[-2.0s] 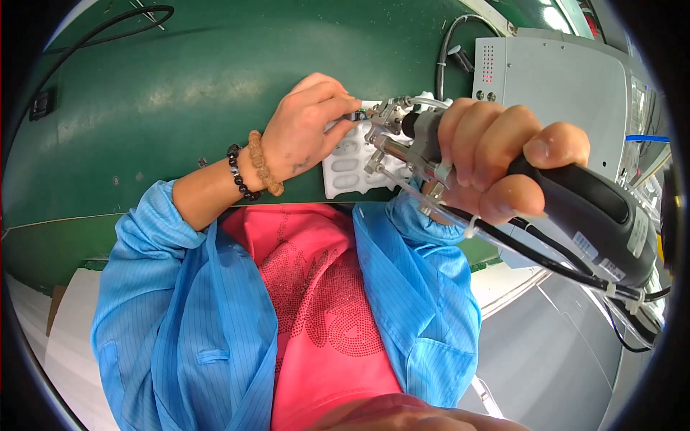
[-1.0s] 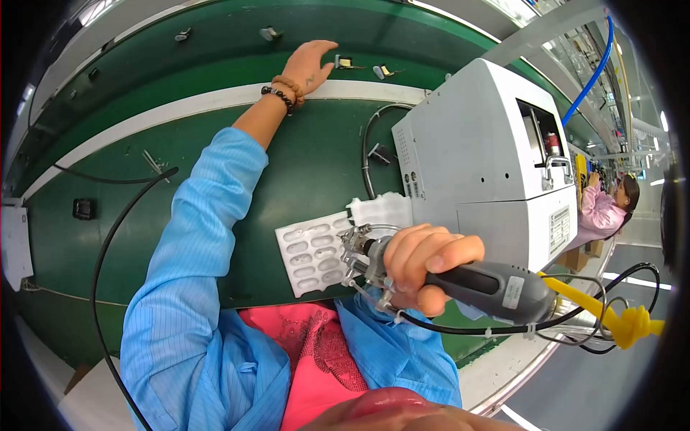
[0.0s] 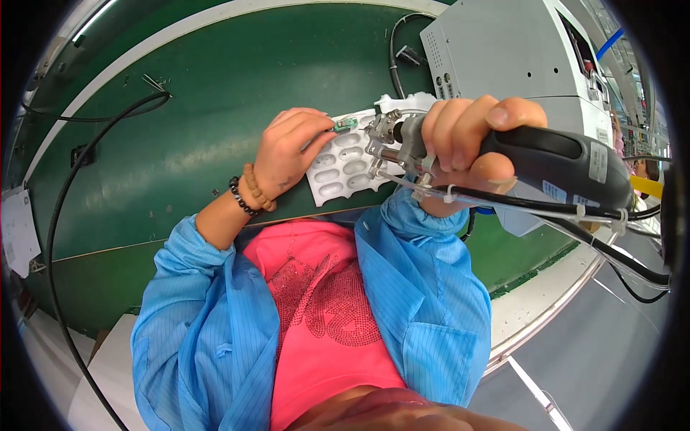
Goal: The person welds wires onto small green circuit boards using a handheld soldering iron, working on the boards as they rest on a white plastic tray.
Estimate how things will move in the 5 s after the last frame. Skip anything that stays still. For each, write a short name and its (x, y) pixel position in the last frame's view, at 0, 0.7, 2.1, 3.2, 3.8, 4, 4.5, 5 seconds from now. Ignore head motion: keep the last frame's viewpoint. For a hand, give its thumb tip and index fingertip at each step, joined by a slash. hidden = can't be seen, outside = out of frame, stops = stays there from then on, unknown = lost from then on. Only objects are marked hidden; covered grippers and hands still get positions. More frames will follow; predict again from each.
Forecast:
handheld soldering tool: (501, 153) (437, 108) (510, 165) (500, 149) (446, 106) (427, 101) (397, 88) (365, 76)
small green circuit board: (343, 126) (336, 125) (322, 59) hidden hidden hidden hidden hidden
small green circuit board: hidden hidden hidden (345, 104) (342, 127) stops
left hand: (329, 137)/(328, 125) (334, 140)/(333, 121) (319, 72)/(312, 56) (334, 114)/(340, 96) (336, 140)/(336, 120) (333, 143)/(334, 123) unknown
right hand: (501, 190)/(497, 104) (464, 179)/(460, 78) (551, 251)/(554, 173) (519, 225)/(519, 133) (479, 181)/(468, 80) (459, 180)/(447, 75) unknown

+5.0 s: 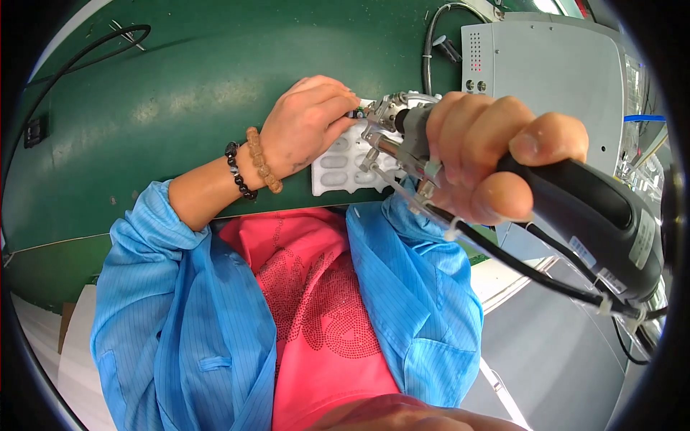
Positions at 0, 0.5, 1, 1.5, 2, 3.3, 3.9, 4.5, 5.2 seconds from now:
handheld soldering tool: (517, 167) (544, 243) (553, 242) (553, 237) (544, 254) (525, 172) (554, 248) (567, 249) (560, 246)
small green circuit board: (360, 113) (374, 128) hidden hidden hidden hidden hidden hidden hidden
small green circuit board: outside outside outside outside (377, 114) (357, 117) (370, 115) hidden hidden
small green circuit board: hidden outside outside outside outside outside outside outside (409, 49)
left hand: (346, 123)/(357, 103) (348, 121)/(354, 99) outside outside (346, 112)/(355, 94) (344, 127)/(352, 108) (349, 121)/(355, 101) outside (365, 55)/(374, 34)
right hand: (517, 239)/(537, 141) (556, 322)/(587, 272) (532, 297)/(560, 247) (526, 292)/(549, 221) (547, 323)/(566, 237) (562, 280)/(551, 137) (560, 343)/(591, 269) (543, 322)/(569, 237) (549, 323)/(571, 233)

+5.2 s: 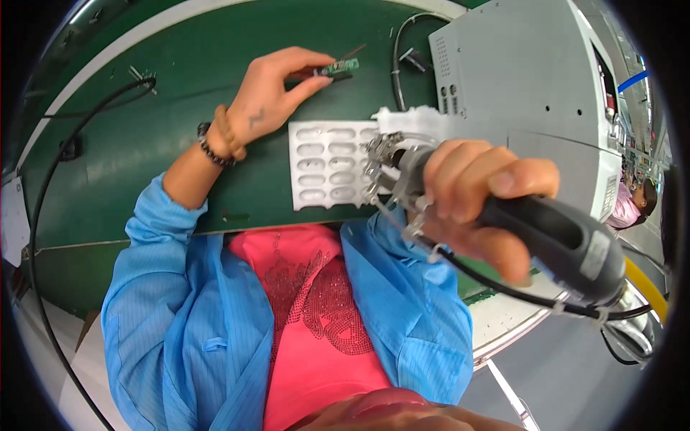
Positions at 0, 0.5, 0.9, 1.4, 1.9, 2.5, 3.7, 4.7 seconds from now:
handheld soldering tool: (498, 207) (487, 207) (438, 163) (393, 157) (495, 206) (512, 217) (492, 226) hidden
small green circuit board: (336, 69) (331, 135) (323, 133) (326, 135) (321, 132) outside hidden hidden
small green circuit board: outside outside outside outside outside outside (332, 136) hidden
left hand: (327, 83)/(332, 63) (319, 144)/(326, 127) (320, 142)/(319, 124) (321, 146)/(323, 127) (318, 143)/(320, 126) outside (317, 145)/(322, 128) unknown
right hand: (509, 307)/(508, 188) (516, 316)/(518, 185) (508, 287)/(461, 132) (457, 276)/(408, 127) (544, 340)/(567, 225) (518, 321)/(526, 219) (529, 318)/(519, 204) unknown

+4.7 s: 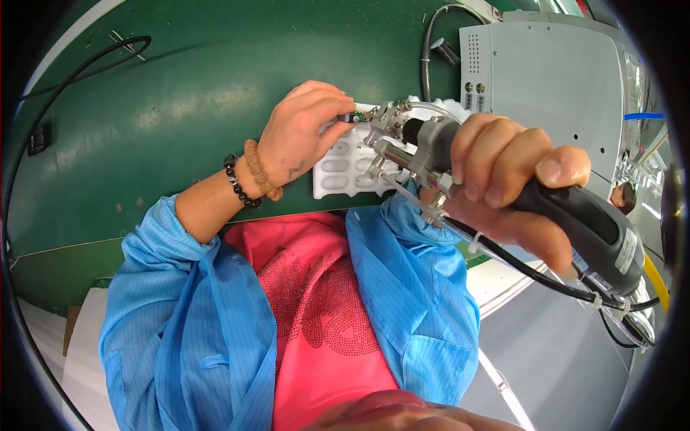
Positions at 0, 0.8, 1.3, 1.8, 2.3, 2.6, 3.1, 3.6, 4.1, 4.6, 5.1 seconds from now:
handheld soldering tool: hidden (518, 178) (517, 181) (514, 171) (550, 228) (551, 233) (559, 225) (546, 229) (539, 230) (534, 194) (531, 173)
small green circuit board: hidden (359, 115) (362, 115) (360, 117) (360, 116) outside hidden hidden hidden hidden hidden
small green circuit board: hidden hidden hidden hidden hidden hidden outside (381, 68) (363, 117) stops

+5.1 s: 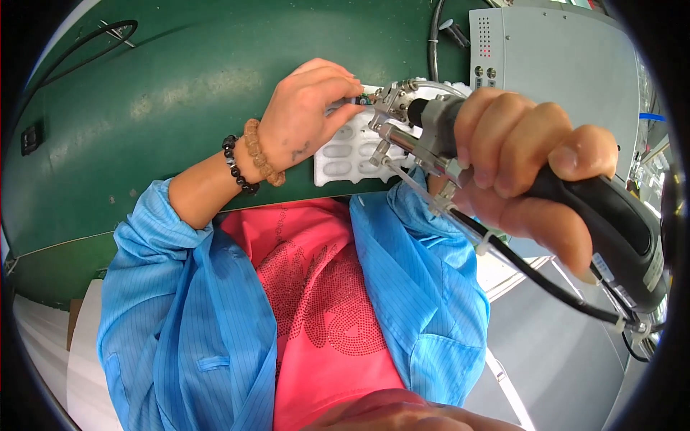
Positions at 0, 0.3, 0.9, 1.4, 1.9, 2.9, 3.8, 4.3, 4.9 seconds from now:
handheld soldering tool: (539, 170) (554, 170) (565, 231) (582, 221) (571, 236) (551, 209) (564, 269) (580, 255) (580, 252)
small green circuit board: outside outside outside outside (400, 53) (350, 108) (382, 123) hidden hidden
right hand: (568, 306)/(577, 167) (575, 311)/(595, 200) (558, 319)/(585, 241) (567, 318)/(581, 221) (567, 330)/(602, 238) (561, 346)/(602, 205) (559, 363)/(600, 299) (555, 338)/(581, 260) (551, 312)/(574, 239)

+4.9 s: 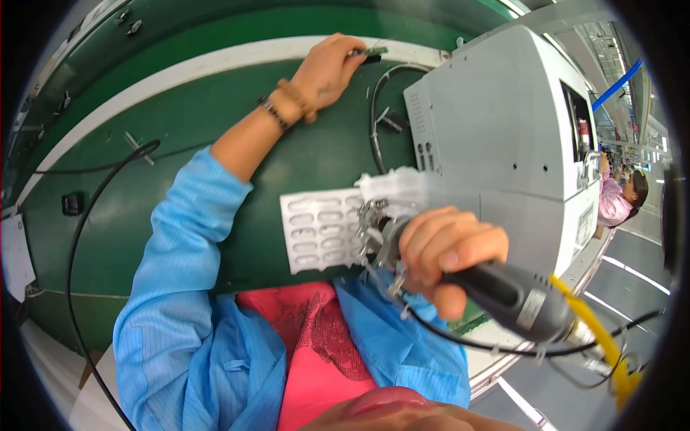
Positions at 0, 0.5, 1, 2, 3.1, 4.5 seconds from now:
handheld soldering tool: (464, 272) (428, 272) (414, 271) (362, 253) (446, 287) (440, 267)
small green circuit board: (369, 54) (300, 217) (311, 209) (309, 206) hidden hidden
left hand: (361, 58)/(361, 47) (300, 204)/(303, 191) (313, 207)/(315, 191) (318, 208)/(319, 194) (308, 147)/(299, 116) (322, 189)/(327, 181)
right hand: (444, 328)/(452, 262) (441, 311)/(449, 222) (440, 342)/(435, 255) (398, 322)/(374, 236) (444, 343)/(447, 275) (435, 321)/(444, 240)

